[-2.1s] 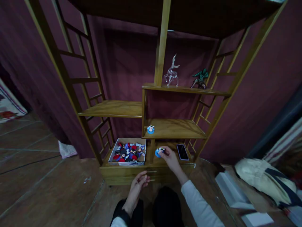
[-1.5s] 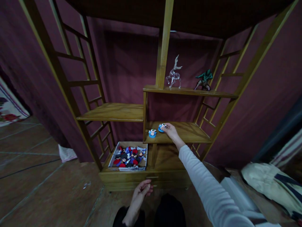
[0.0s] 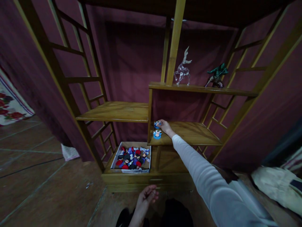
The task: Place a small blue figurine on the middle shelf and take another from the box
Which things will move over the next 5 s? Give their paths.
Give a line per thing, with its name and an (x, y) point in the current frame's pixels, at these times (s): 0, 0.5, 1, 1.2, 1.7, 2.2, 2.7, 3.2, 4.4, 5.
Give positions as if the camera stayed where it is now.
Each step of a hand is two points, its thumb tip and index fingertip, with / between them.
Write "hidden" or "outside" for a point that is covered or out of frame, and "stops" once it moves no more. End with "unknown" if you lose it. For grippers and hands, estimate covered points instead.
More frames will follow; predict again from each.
left hand: (156, 191)/(156, 188) (156, 191)/(157, 188) (156, 191)/(156, 188) (156, 191)/(157, 189) (155, 191)/(157, 189) (152, 192)/(153, 188) (140, 173)/(139, 170) (116, 169)/(114, 167) (119, 164)/(117, 162) (121, 163)/(120, 161)
right hand: (157, 125)/(157, 123) (157, 125)/(157, 123) (157, 125)/(157, 123) (157, 125)/(157, 123) (156, 126)/(157, 123) (170, 135)/(170, 130) (144, 165)/(140, 165) (138, 155)/(134, 156) (134, 151)/(134, 152) (133, 151)/(132, 150)

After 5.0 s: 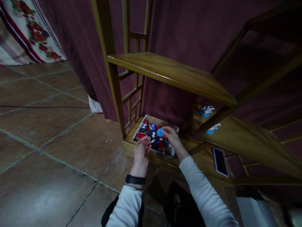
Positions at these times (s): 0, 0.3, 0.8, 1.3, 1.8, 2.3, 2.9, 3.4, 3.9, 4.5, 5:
round blue figurine base: (160, 132) (157, 154) (132, 145) (132, 144) (138, 144) (150, 142) (178, 175) (184, 197) stops
small blue and white figurine: hidden hidden hidden hidden hidden (163, 140) (196, 185) (196, 198) (192, 193) stops
left hand: (148, 140)/(146, 137) (161, 146)/(159, 144) (134, 144)/(128, 141) (132, 143)/(127, 141) (137, 142)/(137, 139) (147, 140)/(147, 138) (175, 172)/(178, 171) (183, 192)/(185, 192) (184, 194)/(185, 194) (184, 191)/(183, 193) (185, 193)/(180, 197)
right hand: (162, 131)/(160, 129) (158, 149)/(156, 146) (168, 143)/(163, 140) (158, 143)/(154, 139) (153, 144)/(151, 138) (165, 139)/(165, 138) (200, 188)/(196, 183) (198, 205)/(194, 193) (194, 200)/(190, 189) (193, 201)/(190, 189) (191, 199)/(189, 189)

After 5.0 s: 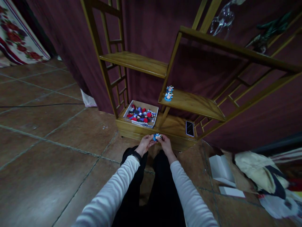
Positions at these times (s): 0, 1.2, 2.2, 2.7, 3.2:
left hand: (154, 136)/(152, 138) (154, 136)/(153, 138) (154, 136)/(154, 137) (157, 141)/(156, 136) (157, 142)/(156, 137)

